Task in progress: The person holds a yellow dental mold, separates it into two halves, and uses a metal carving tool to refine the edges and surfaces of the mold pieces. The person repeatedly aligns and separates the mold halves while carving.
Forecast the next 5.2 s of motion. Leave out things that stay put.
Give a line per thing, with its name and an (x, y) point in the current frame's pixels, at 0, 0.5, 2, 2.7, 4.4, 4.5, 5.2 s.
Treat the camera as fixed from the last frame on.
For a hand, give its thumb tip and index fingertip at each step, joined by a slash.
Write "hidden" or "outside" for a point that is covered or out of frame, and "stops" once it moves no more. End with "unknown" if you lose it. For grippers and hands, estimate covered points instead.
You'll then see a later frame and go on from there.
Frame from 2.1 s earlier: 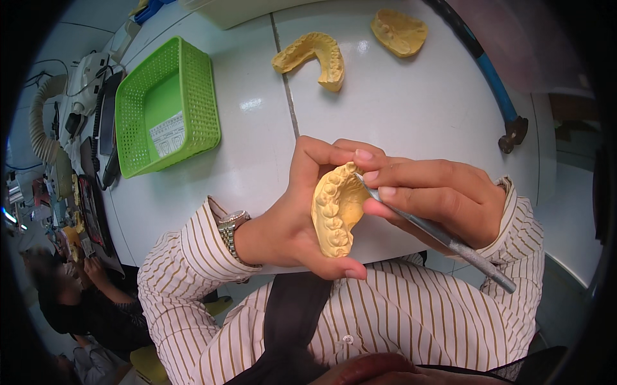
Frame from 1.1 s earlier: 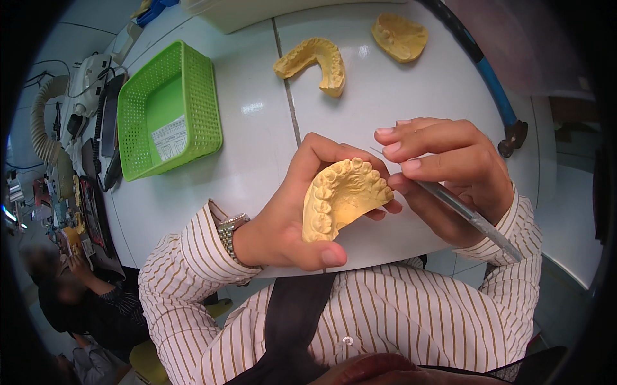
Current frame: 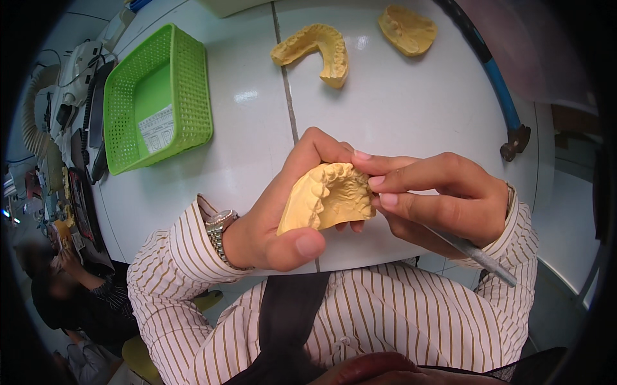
yellow upper dental mold: (330, 196) (331, 198) (332, 198) (331, 197) (334, 193) (334, 192) (342, 214)
metal carving knife: (449, 239) (446, 239) (448, 236) (447, 235) (459, 203) (462, 207) (462, 242)
left hand: (322, 239)/(353, 167) (323, 236)/(349, 168) (320, 253)/(345, 167) (323, 250)/(344, 167) (320, 229)/(349, 166) (321, 227)/(350, 165) (324, 315)/(360, 173)
right hand: (389, 215)/(386, 204) (379, 210)/(393, 207) (377, 215)/(393, 204) (375, 213)/(393, 202) (391, 196)/(412, 191) (392, 198)/(412, 194) (394, 221)/(419, 208)

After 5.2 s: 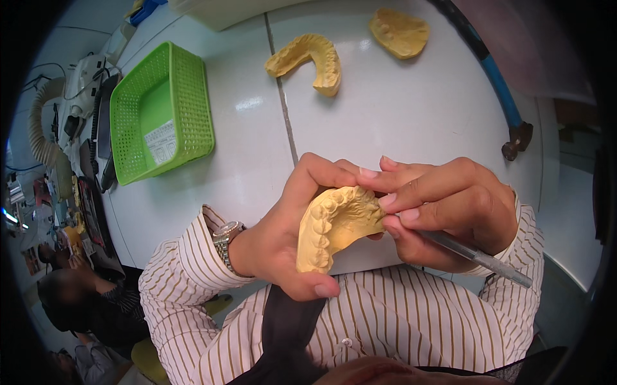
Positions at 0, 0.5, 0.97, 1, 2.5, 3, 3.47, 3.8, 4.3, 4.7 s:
yellow upper dental mold: (337, 221) (343, 238) (342, 234) (342, 235) (342, 229) (343, 229) (338, 213) (323, 174) (292, 115) (274, 105)
metal carving knife: (457, 247) (446, 254) (438, 247) (438, 248) (440, 241) (445, 239) (451, 257) (462, 149) (435, 66) (420, 52)
left hand: (322, 317)/(355, 180) (358, 311)/(365, 187) (369, 300)/(358, 185) (369, 300)/(358, 186) (369, 293)/(356, 183) (368, 293)/(353, 186) (366, 286)/(356, 169) (353, 242)/(330, 126) (327, 156)/(310, 80) (285, 138)/(297, 64)
right hand: (390, 226)/(412, 215) (376, 239)/(392, 225) (374, 230)/(390, 223) (373, 231)/(390, 223) (365, 220)/(390, 212) (380, 222)/(402, 210) (386, 223)/(400, 224) (390, 108)/(407, 101) (370, 41)/(375, 46) (351, 36)/(358, 35)

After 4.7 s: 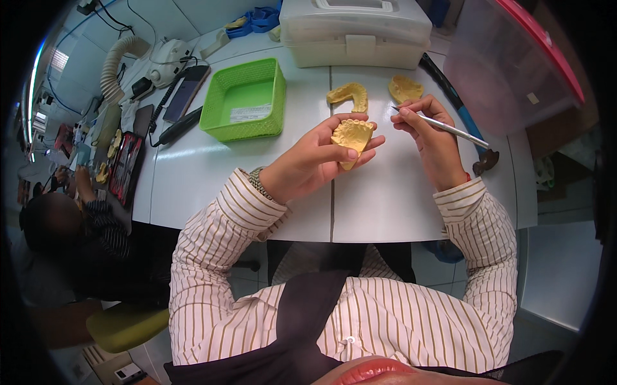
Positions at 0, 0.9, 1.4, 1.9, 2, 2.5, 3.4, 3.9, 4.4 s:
yellow upper dental mold: (352, 138) (371, 149) (365, 143) (364, 170) (363, 174) (371, 159) (372, 170) (368, 169) (367, 169)
metal carving knife: (442, 126) (441, 159) (433, 146) (442, 184) (444, 184) (441, 164) (439, 187) (434, 172) (433, 173)
left hand: (360, 157)/(368, 117) (360, 127)/(383, 146) (356, 115)/(380, 147) (361, 141)/(378, 163) (369, 153)/(381, 167) (386, 173)/(376, 147) (384, 212)/(376, 153) (376, 194)/(370, 154) (377, 196)/(370, 153)
right hand: (404, 109)/(408, 109) (403, 148)/(407, 140) (390, 135)/(397, 130) (407, 181)/(415, 169) (413, 185)/(421, 171) (409, 170)/(416, 154) (404, 190)/(413, 178) (401, 183)/(412, 174) (399, 182)/(413, 175)

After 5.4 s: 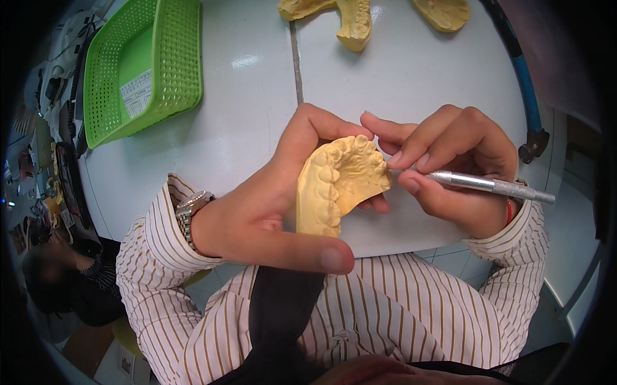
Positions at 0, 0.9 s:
yellow upper dental mold: (339, 179) (340, 193)
metal carving knife: (469, 183) (456, 218)
left hand: (342, 298)/(361, 129) (356, 285)/(359, 142)
right hand: (403, 178)/(430, 166) (387, 180)/(410, 179)

